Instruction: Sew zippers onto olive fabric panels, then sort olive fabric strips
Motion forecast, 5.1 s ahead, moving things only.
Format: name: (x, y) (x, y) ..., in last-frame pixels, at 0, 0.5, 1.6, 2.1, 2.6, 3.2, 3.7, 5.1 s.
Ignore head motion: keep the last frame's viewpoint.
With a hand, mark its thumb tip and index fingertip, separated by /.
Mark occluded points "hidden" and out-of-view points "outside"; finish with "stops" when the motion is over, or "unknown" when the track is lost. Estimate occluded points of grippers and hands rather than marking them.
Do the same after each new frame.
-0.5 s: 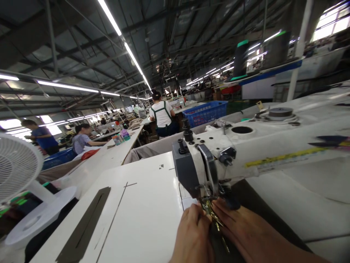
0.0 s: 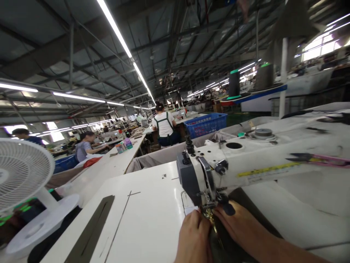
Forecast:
olive fabric panel with gold zipper: (241, 223) (244, 232) (248, 223) (247, 221) (247, 221) (238, 209) (241, 218) (236, 207)
left hand: (208, 238)/(215, 226) (208, 240)/(219, 231) (208, 236)/(217, 232) (213, 240)/(220, 235) (214, 238)/(219, 233) (217, 255)/(212, 234) (214, 245)/(218, 247) (212, 227)/(214, 226)
right hand: (218, 211)/(213, 218) (216, 204)/(217, 211) (242, 254)/(216, 242) (244, 258)/(218, 244) (240, 253)/(214, 239) (225, 228)/(224, 242) (241, 253)/(217, 242) (231, 218)/(213, 220)

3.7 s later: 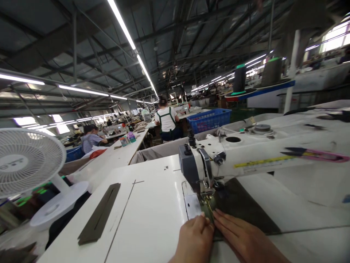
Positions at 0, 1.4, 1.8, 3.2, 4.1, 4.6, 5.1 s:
olive fabric panel with gold zipper: (235, 205) (231, 195) (231, 194) (234, 204) (246, 219) (253, 228) (255, 230)
left hand: (209, 225)/(213, 228) (208, 211)/(210, 211) (206, 207)/(208, 211) (204, 202)/(219, 206) unknown
right hand: (232, 232)/(211, 223) (226, 204)/(209, 205) (222, 202)/(211, 207) (223, 217)/(223, 234) unknown

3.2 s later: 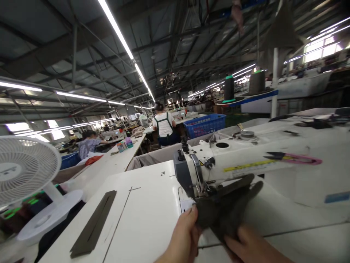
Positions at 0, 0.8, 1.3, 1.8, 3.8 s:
olive fabric panel with gold zipper: (227, 208) (235, 218) (239, 224) (240, 225) hidden

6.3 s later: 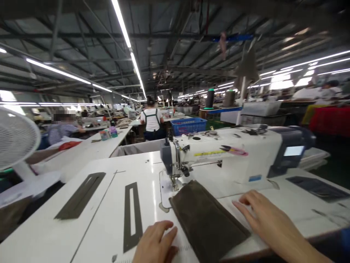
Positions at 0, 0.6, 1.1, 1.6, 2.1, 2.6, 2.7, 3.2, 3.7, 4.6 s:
olive fabric panel with gold zipper: (208, 218) (208, 218) (216, 213) (204, 218) (204, 213) (204, 217) (205, 219) (205, 216) (203, 207) (205, 212)
slotted olive fabric strip: (132, 216) (132, 216) (132, 216) (132, 216) (132, 216) (132, 216) (132, 216) (134, 212) (152, 216) (183, 223)
left hand: (169, 243)/(177, 229) (170, 219)/(172, 217) (194, 209)/(200, 215) (186, 221)/(177, 201) (195, 248)/(180, 194) (193, 243)/(181, 197) (185, 228)/(182, 208) (157, 251)/(150, 202) unknown
right hand: (230, 205)/(237, 208) (210, 196)/(214, 197) (222, 193)/(222, 202) unknown

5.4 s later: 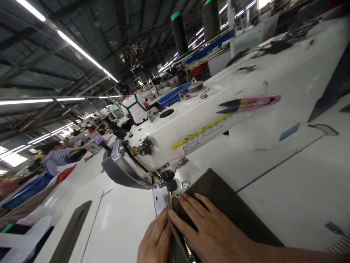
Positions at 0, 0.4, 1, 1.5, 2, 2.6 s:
olive fabric panel with gold zipper: (224, 216) (225, 221) (218, 216) (209, 190) stops
slotted olive fabric strip: (182, 234) (184, 233) (195, 223) (194, 204) (195, 203) (194, 201)
left hand: (173, 239)/(177, 214) (169, 237)/(178, 215) (181, 231)/(183, 217) (176, 207)/(179, 196) (175, 204)/(179, 195) (177, 204)/(180, 195)
right hand: (182, 239)/(169, 212) (186, 241)/(173, 210) (201, 237)/(173, 223) (198, 213)/(176, 205) (198, 211)/(178, 204) (194, 212)/(173, 206)

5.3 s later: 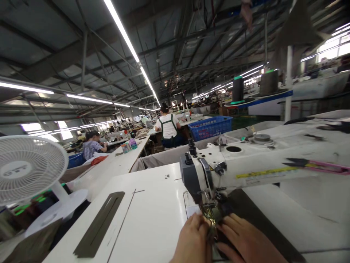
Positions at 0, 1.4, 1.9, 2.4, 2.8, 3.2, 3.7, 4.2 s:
olive fabric panel with gold zipper: (249, 223) (246, 225) (248, 225) (248, 221) (245, 216) (241, 209) (238, 207) (238, 207)
slotted olive fabric strip: (215, 226) (225, 231) (219, 230) (217, 226) (218, 221) (213, 217) stops
left hand: (209, 235)/(216, 225) (221, 252)/(228, 243) (214, 258)/(222, 245) (219, 248)/(225, 252) (216, 237)/(219, 239) (210, 222)/(211, 224) stops
right hand: (223, 237)/(215, 230) (222, 205)/(223, 210) (239, 257)/(219, 247) (241, 258)/(217, 251) (234, 239)/(219, 245) (226, 227)/(218, 237) (229, 227)/(218, 231) (226, 222)/(213, 225)

